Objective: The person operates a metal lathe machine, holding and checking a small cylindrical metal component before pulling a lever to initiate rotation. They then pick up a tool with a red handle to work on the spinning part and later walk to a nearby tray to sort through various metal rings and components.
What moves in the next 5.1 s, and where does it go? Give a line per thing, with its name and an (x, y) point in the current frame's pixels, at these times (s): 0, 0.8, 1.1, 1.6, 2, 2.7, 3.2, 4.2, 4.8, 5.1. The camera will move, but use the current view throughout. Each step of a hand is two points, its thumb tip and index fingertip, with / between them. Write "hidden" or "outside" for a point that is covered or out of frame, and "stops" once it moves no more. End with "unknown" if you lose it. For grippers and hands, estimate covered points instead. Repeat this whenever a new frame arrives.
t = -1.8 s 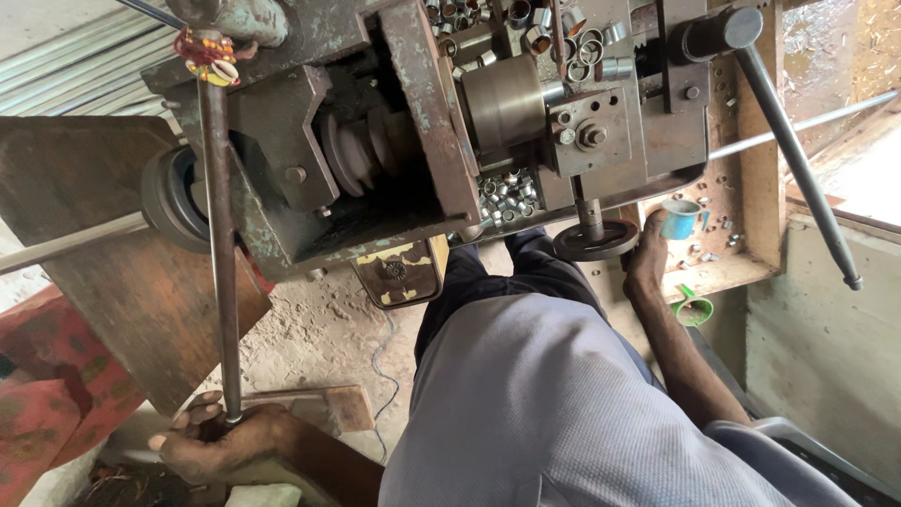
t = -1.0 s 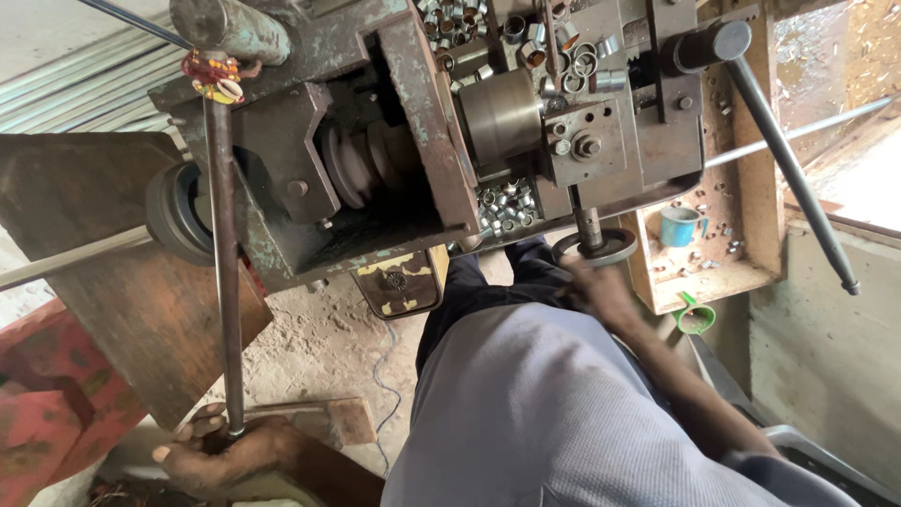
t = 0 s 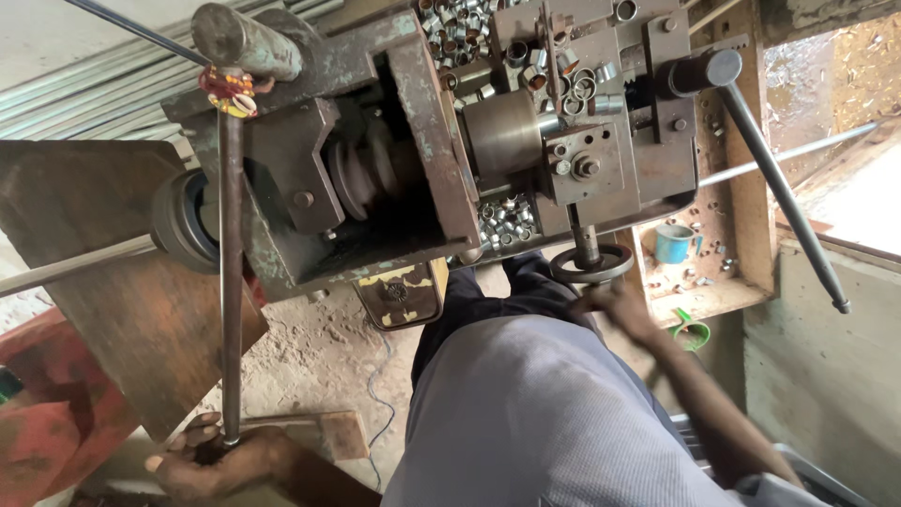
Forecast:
left hand: (158, 470)/(189, 438) (157, 470)/(195, 436) (158, 471)/(198, 435) (159, 470)/(198, 439) (165, 459)/(203, 433) (162, 465)/(191, 445) (163, 469)/(201, 438) (161, 471)/(196, 438) (224, 432)/(196, 463) (160, 469)/(195, 437)
right hand: (587, 293)/(579, 298) (661, 239)/(614, 256) (657, 237)/(610, 252) (572, 264)/(562, 283) (580, 287)/(570, 292) (601, 274)/(600, 264) (654, 246)/(613, 259) (557, 275)/(557, 283) (581, 269)/(575, 263) (584, 292)/(581, 297)

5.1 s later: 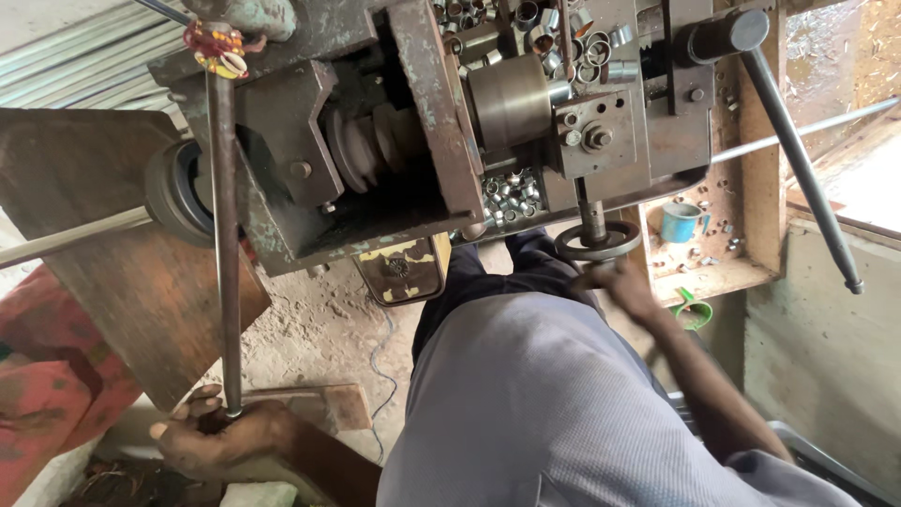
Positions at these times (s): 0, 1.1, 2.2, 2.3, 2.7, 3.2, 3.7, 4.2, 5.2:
left hand: (158, 440)/(193, 410) (164, 444)/(202, 414) (218, 424)/(196, 445) (215, 411)/(191, 439) (161, 443)/(198, 419) (163, 442)/(196, 415) (164, 443)/(199, 416) (174, 445)/(209, 418) (195, 420)/(189, 428)
right hand: (589, 269)/(585, 274) (674, 218)/(624, 230) (590, 248)/(592, 239) (591, 247)/(597, 230) (614, 257)/(606, 254) (664, 223)/(619, 233) (671, 217)/(615, 230) (584, 246)/(569, 258) (554, 269)/(555, 276)

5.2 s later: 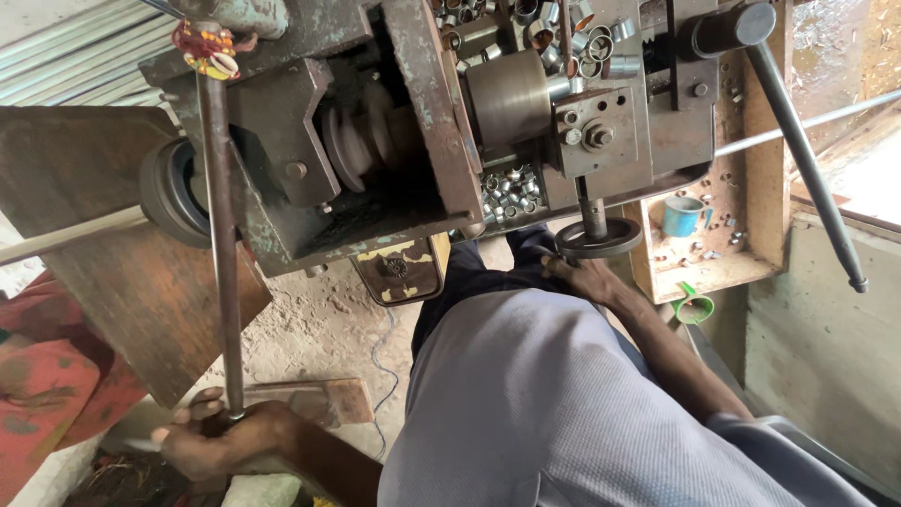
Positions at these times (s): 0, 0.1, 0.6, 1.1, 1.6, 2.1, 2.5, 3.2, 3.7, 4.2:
left hand: (190, 417)/(185, 425) (155, 442)/(186, 413) (159, 446)/(194, 425) (154, 442)/(198, 416) (160, 444)/(195, 421) (157, 442)/(189, 425) (207, 428)/(193, 428) (172, 436)/(181, 427) (164, 440)/(207, 423) (176, 428)/(195, 423)
right hand: (551, 262)/(552, 269) (578, 263)/(567, 271) (601, 255)/(584, 263) (668, 214)/(614, 228) (663, 212)/(610, 228) (612, 247)/(603, 247) (597, 240)/(590, 242) (584, 259)/(578, 273) (666, 212)/(615, 227) (657, 216)/(607, 230)

